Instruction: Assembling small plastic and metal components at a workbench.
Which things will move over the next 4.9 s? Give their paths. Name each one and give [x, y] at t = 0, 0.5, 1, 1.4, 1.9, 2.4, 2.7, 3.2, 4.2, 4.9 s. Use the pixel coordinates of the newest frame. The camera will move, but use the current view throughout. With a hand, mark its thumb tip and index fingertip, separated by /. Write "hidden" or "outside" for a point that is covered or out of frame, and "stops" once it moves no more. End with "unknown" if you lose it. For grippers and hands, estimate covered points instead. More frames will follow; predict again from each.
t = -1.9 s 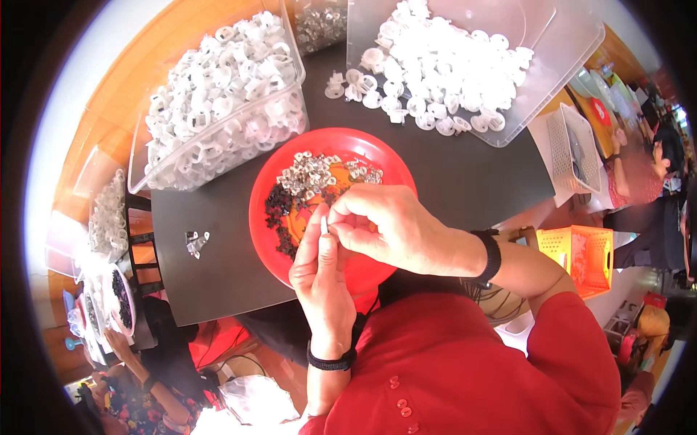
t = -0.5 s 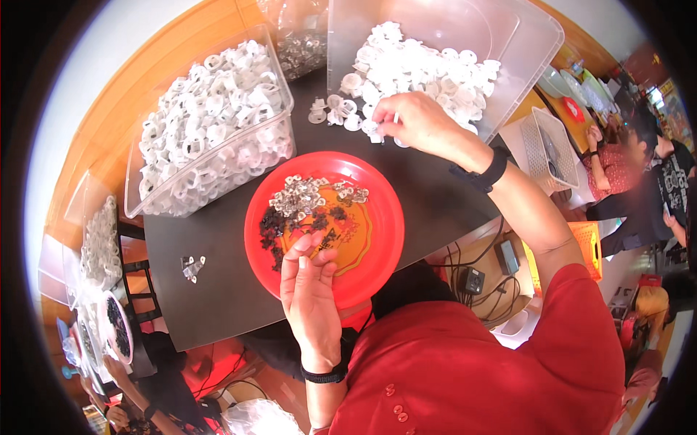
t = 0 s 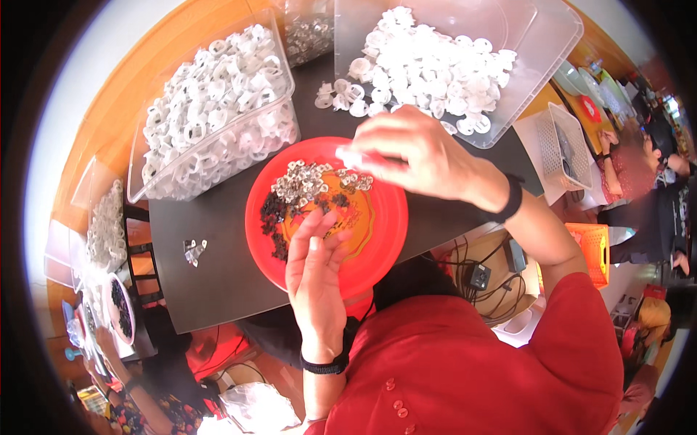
white plastic cap: [350, 156] [322, 234] [301, 238] [307, 239] [312, 245] [318, 243] [322, 244] [320, 229] [326, 231] [326, 230]
left hand: [312, 238]/[318, 213] [310, 242]/[312, 216] [293, 249]/[285, 222] [300, 247]/[293, 222] [300, 244]/[300, 225] [312, 233]/[317, 232] [308, 238]/[315, 231] [309, 238]/[307, 209] [318, 236]/[315, 206] [320, 237]/[317, 210]
right hand: [369, 167]/[361, 157] [364, 192]/[353, 183] [368, 186]/[357, 183] [365, 178]/[361, 177] [334, 176]/[339, 171] [327, 224]/[328, 215] [325, 222]/[330, 215] [338, 230]/[336, 227] [342, 225]/[337, 218] [341, 222]/[337, 217]

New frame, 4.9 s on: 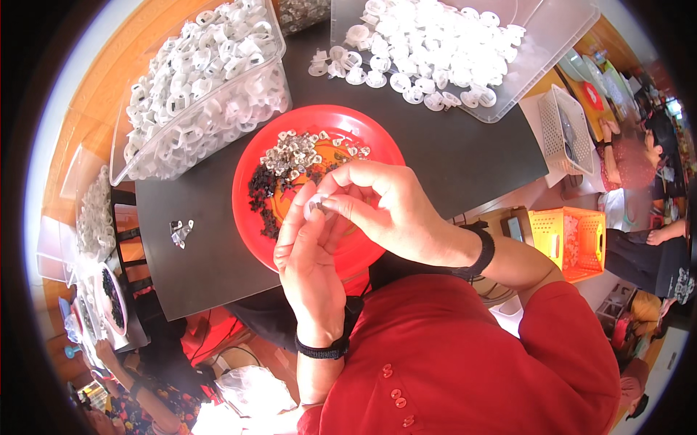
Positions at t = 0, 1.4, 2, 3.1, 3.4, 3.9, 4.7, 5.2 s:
white plastic cap: [317, 207] [268, 228] [290, 231] [310, 223] [306, 210] [302, 212] hidden hidden
small silver metal clip: [318, 204] [272, 228] hidden hidden [307, 212] hidden hidden hidden
left hand: [311, 214]/[307, 185] [257, 235]/[256, 206] [304, 218]/[296, 207] [293, 220]/[301, 212] [290, 217]/[294, 186] [299, 226]/[295, 196] [278, 221]/[284, 188] [272, 260]/[263, 234]
right hand: [334, 198]/[329, 192] [330, 195]/[327, 195] [313, 199]/[308, 206] [318, 215]/[319, 203] [321, 208]/[324, 197] [320, 226]/[324, 212] [166, 96]/[192, 101] [203, 240]/[215, 247]

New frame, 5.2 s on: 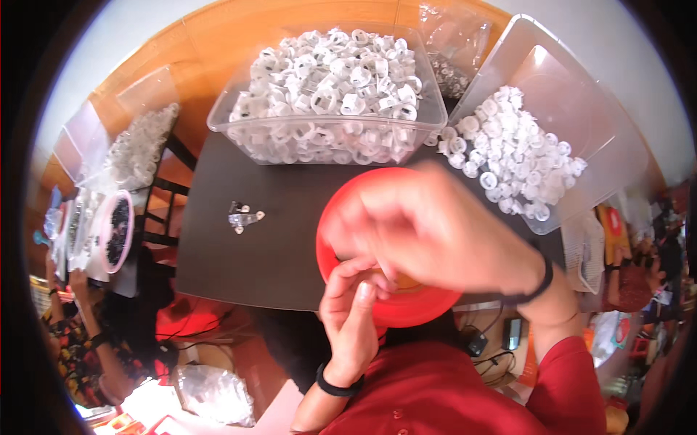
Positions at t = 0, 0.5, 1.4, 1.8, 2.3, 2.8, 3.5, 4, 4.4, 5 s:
white plastic cap: hidden hidden hidden hidden hidden [432, 258] hidden hidden hidden [421, 268]
small silver metal clip: hidden hidden hidden hidden [442, 279] [442, 279] [442, 279] [441, 276] [443, 283] [440, 264]
left hand: [367, 283]/[366, 256] [352, 282]/[361, 265] [355, 274]/[359, 263] [400, 269]/[400, 251] [414, 266]/[415, 251] [421, 257]/[420, 229] [419, 285]/[423, 274] [421, 283]/[423, 275] [423, 285]/[427, 281] [415, 265]/[416, 239]
right hand: [354, 238]/[350, 249] [444, 322]/[437, 318] [454, 217]/[452, 211] [456, 215]/[456, 209] [498, 172]/[498, 173] [445, 247]/[446, 237] [443, 272]/[448, 271] [450, 278]/[452, 269] [450, 285]/[455, 279] [448, 268]/[453, 264]

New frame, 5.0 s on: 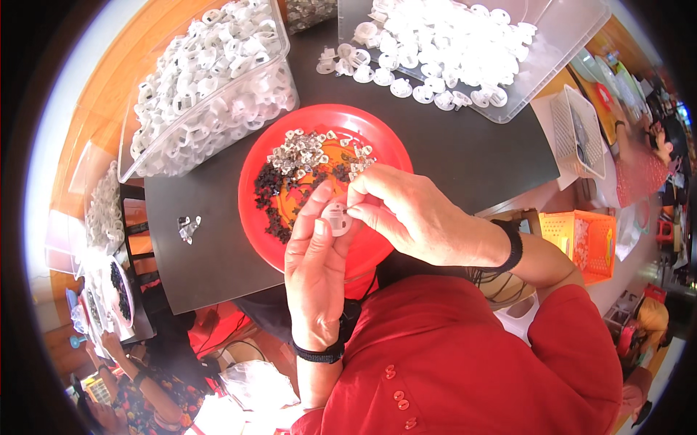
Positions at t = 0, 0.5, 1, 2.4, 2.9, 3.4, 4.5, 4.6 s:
white plastic cap: [337, 219] [336, 217] [334, 210] [323, 210] [261, 241] [267, 237] hidden hidden
small silver metal clip: [343, 211] hidden hidden [325, 209] [263, 243] [270, 238] hidden hidden
left hand: [322, 220]/[324, 188] [342, 231]/[311, 188] [326, 228]/[307, 198] [315, 220]/[310, 193] [252, 253]/[241, 219] [254, 245]/[252, 216] [313, 222]/[321, 212] [317, 222]/[325, 213]
right hand: [361, 209]/[367, 202] [354, 216]/[361, 207] [356, 211]/[358, 203] [344, 207]/[342, 201] [328, 216]/[317, 213] [355, 208]/[348, 207] [346, 215]/[332, 208] [348, 217]/[333, 211]

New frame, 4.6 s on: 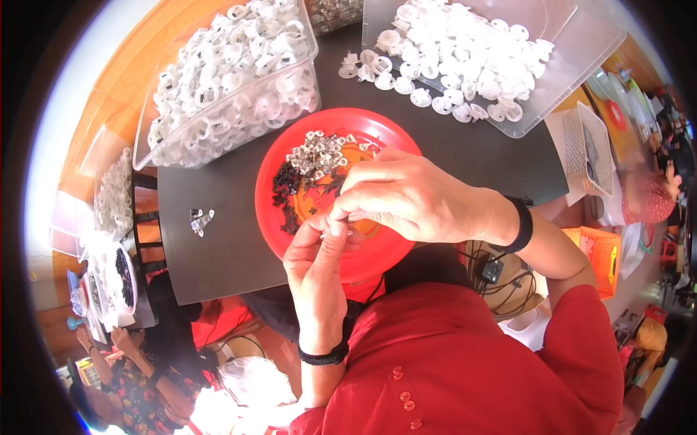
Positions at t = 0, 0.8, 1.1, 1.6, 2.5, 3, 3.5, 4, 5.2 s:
white plastic cap: hidden [350, 231] [350, 225] [348, 214] [341, 209] [291, 108] hidden hidden hidden
white plastic cap: [420, 98] [420, 98] [420, 98] [420, 98] [420, 98] [420, 98] [420, 98] [404, 96] [343, 223]
tiny black plastic piece: hidden [342, 213] [349, 215] [355, 206] hidden hidden hidden hidden hidden
left hand: [335, 224]/[342, 215] [334, 221]/[345, 221] [334, 222]/[345, 222] [327, 214]/[345, 192] [336, 221]/[334, 193] [335, 221]/[335, 188] [332, 223]/[334, 202] [337, 223]/[341, 203] [330, 228]/[322, 208]
right hand: [365, 221]/[352, 214] [368, 219]/[365, 212] [372, 217]/[368, 213] [370, 210]/[374, 202] [359, 218]/[361, 206] [309, 102]/[328, 104] [408, 67]/[410, 64] [416, 95]/[407, 91] [364, 166]/[359, 162]

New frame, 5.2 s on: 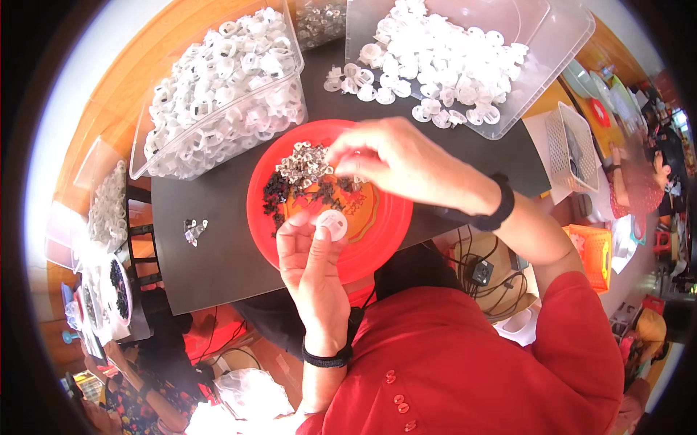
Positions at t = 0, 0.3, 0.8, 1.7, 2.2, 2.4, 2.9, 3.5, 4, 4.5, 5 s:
white plastic cap: [331, 225] [325, 224] [337, 226] [335, 228] [339, 209] [335, 205] [334, 206] [337, 209] [339, 208] [340, 206] [342, 203]
left hand: [320, 230]/[312, 212] [313, 230]/[310, 209] [324, 222]/[326, 212] [321, 226]/[333, 212] [334, 221]/[327, 190] [335, 222]/[323, 190] [333, 222]/[323, 189] [327, 220]/[326, 192] [330, 220]/[329, 199] [331, 219]/[330, 197] [326, 216]/[326, 193]
right hand: [349, 171]/[345, 168] [367, 178]/[371, 177] [351, 204]/[349, 198] [349, 205]/[353, 196] [354, 204]/[356, 203] [353, 214]/[352, 212] [357, 214]/[346, 209] [353, 207]/[354, 204] [356, 206]/[355, 202] [352, 202]/[353, 197] [355, 196]/[356, 188]

